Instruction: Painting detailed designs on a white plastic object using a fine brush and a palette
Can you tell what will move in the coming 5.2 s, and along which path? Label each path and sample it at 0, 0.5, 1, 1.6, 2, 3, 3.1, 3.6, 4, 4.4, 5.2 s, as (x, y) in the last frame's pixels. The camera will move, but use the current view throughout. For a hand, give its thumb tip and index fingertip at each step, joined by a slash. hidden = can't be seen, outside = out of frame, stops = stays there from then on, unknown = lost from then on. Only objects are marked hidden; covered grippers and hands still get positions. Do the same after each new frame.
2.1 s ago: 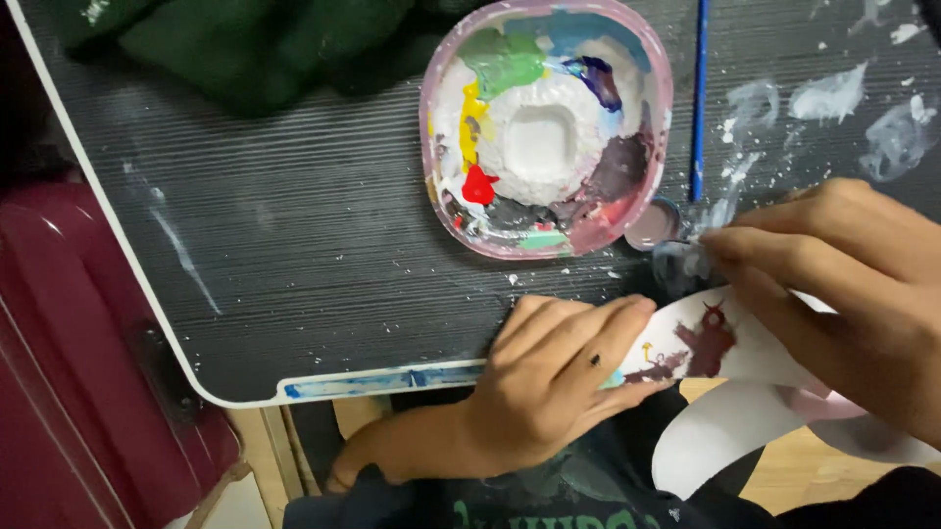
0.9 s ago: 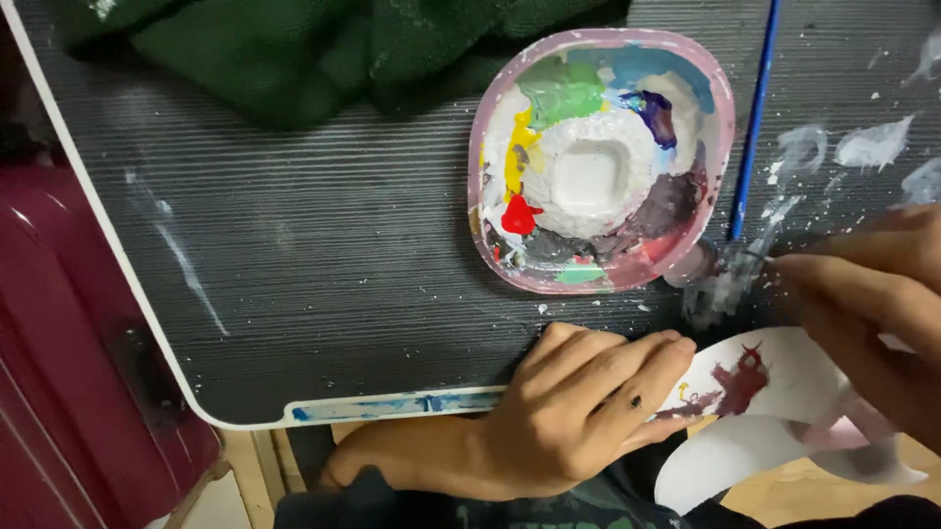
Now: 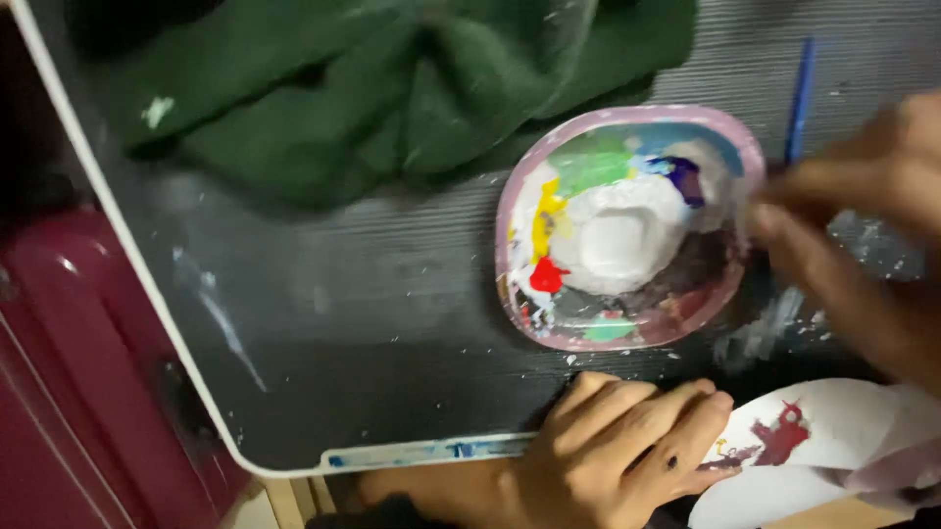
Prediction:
fine detail paintbrush: (755, 233) (718, 178) (695, 168) hidden hidden hidden hidden hidden hidden (782, 478) (742, 464)
white plastic fan blade with pink hub: (835, 433) (851, 425) (848, 422) (847, 421) (847, 420) (844, 418) (845, 418) (847, 416) (847, 426) (868, 406) (850, 404)
left hand: (735, 477)/(722, 399) (749, 473)/(723, 392) (751, 466)/(721, 393) (747, 467)/(723, 392) (747, 467)/(723, 389) (749, 468)/(722, 389) (746, 468)/(722, 391) (747, 467)/(725, 390) (745, 459)/(725, 393) (745, 462)/(720, 396) (736, 455)/(722, 399)
right hand: (755, 236)/(757, 195) (741, 178)/(751, 165) (708, 164)/(721, 155) (708, 167)/(723, 160) (699, 166)/(720, 154) (699, 157)/(709, 150) (698, 159)/(711, 152) (707, 158)/(716, 155) (834, 256)/(812, 296) outside/(804, 491) (773, 528)/(761, 484)

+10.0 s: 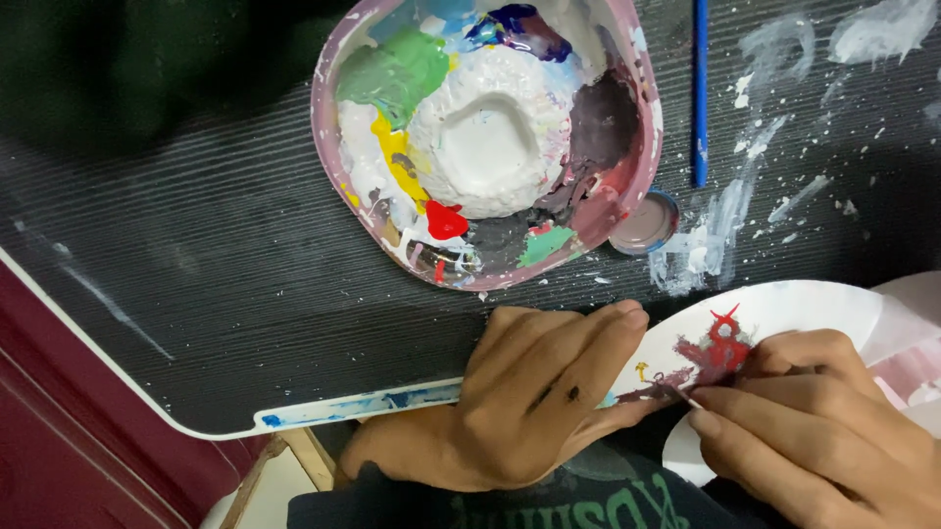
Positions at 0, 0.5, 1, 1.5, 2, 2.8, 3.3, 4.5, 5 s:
fine detail paintbrush: (685, 397) (686, 397) (684, 396) (685, 397) (697, 410) (812, 411) (808, 410) (719, 393) (654, 249)
white plastic fan blade with pink hub: (793, 316) (791, 316) (792, 315) (793, 316) (795, 320) (828, 385) (834, 397) (794, 342) (775, 402)
left hand: (668, 389)/(637, 324) (664, 389)/(633, 324) (667, 386)/(635, 323) (666, 389)/(634, 321) (669, 394)/(635, 325) (675, 408)/(635, 330) (678, 407)/(638, 331) (676, 407)/(639, 335) (677, 417)/(633, 334)
right hand: (709, 467)/(695, 420) (711, 468)/(697, 419) (704, 464)/(697, 419) (711, 467)/(701, 418) (715, 468)/(721, 431) (851, 434)/(849, 427) (833, 410)/(816, 400) (745, 431)/(750, 406) (712, 294)/(671, 244)

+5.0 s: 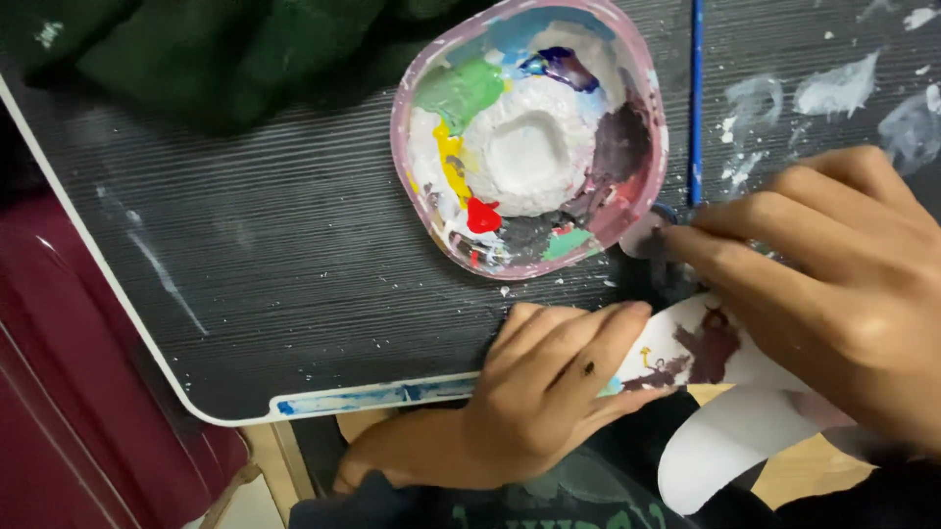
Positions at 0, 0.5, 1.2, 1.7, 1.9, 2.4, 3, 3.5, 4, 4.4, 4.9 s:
fine detail paintbrush: (657, 232) (666, 250) (682, 337) (691, 385) (686, 382) stops
white plastic fan blade with pink hub: (757, 364) (756, 352) (745, 345) (766, 291) stops
left hand: (673, 388)/(637, 309) (669, 383)/(634, 304) (668, 377)/(632, 302) (665, 370)/(633, 298) (665, 367)/(633, 298) (664, 367)/(632, 299) (665, 366)/(634, 300) (661, 365)/(632, 302) (664, 365)/(632, 301) stops
right hand: (705, 266)/(670, 231) (744, 408)/(690, 249) (765, 348)/(729, 311) (739, 443)/(704, 403) (725, 433)/(699, 397) (719, 430)/(695, 392) (724, 430)/(697, 393) (720, 432)/(698, 396) (719, 432)/(697, 393) (728, 443)/(699, 398) (727, 437)/(699, 397)

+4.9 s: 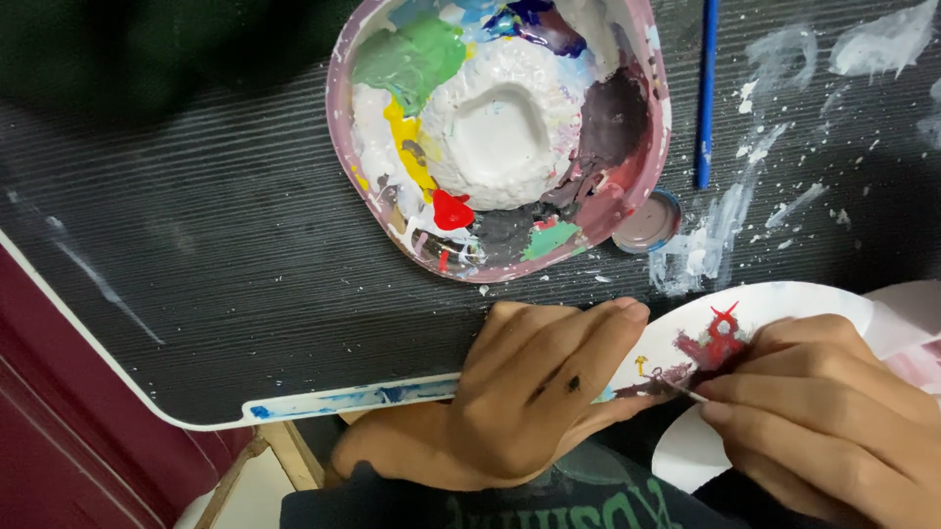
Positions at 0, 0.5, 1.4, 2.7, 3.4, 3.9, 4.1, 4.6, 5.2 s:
fine detail paintbrush: (688, 391) (686, 392) (684, 390) (688, 389) (750, 412) (880, 409) (870, 410) (873, 393) (853, 406)
white plastic fan blade with pink hub: (788, 304) (789, 307) (793, 308) (790, 306) (792, 325) (811, 355) (818, 363) (820, 380) (849, 415)
left hand: (669, 390)/(634, 315) (667, 388)/(633, 317) (670, 390)/(635, 315) (668, 389)/(633, 314) (673, 389)/(635, 315) (677, 392)/(636, 312) (675, 403)/(640, 314) (667, 397)/(638, 319) (682, 413)/(657, 346)
right hand: (734, 456)/(704, 412) (737, 458)/(704, 414) (725, 444)/(703, 414) (723, 449)/(704, 407) (782, 482)/(753, 424) (804, 457)/(855, 404) (909, 438)/(906, 428) (913, 421)/(909, 421) (833, 393)/(878, 438)

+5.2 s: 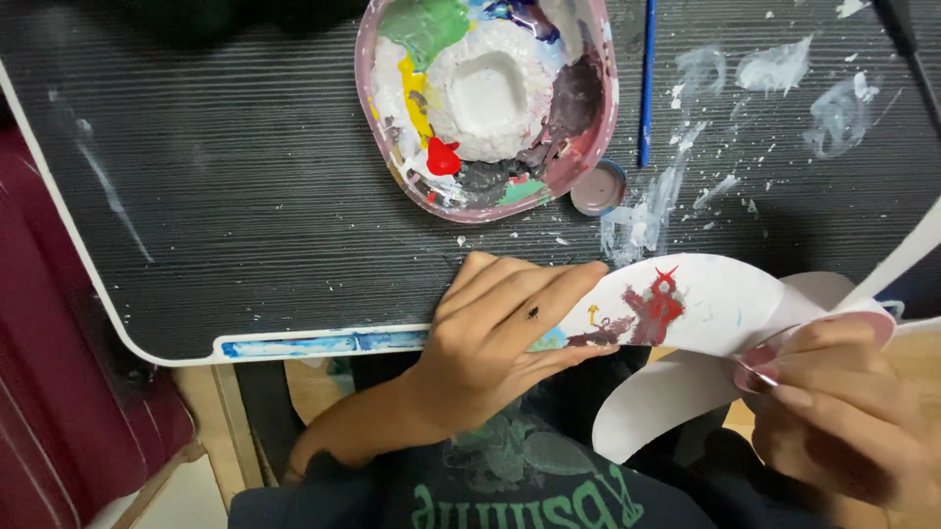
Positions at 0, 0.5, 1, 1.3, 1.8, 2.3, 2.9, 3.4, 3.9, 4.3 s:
fine detail paintbrush: (760, 375) (701, 372) (628, 351) (628, 346) (633, 345) (635, 344) (626, 347) (626, 344) (630, 347) (621, 346)
white plastic fan blade with pink hub: (735, 320) (726, 305) (718, 282) (715, 279) (716, 278) (713, 277) stops
right hand: (745, 365)/(779, 401) (716, 359)/(718, 365) (639, 358)/(653, 364) (637, 360)/(654, 362) (641, 359)/(655, 362) (645, 358)/(659, 361) (635, 355)/(649, 363) (633, 358)/(644, 359) (641, 346)/(653, 365) (630, 352)/(638, 360)

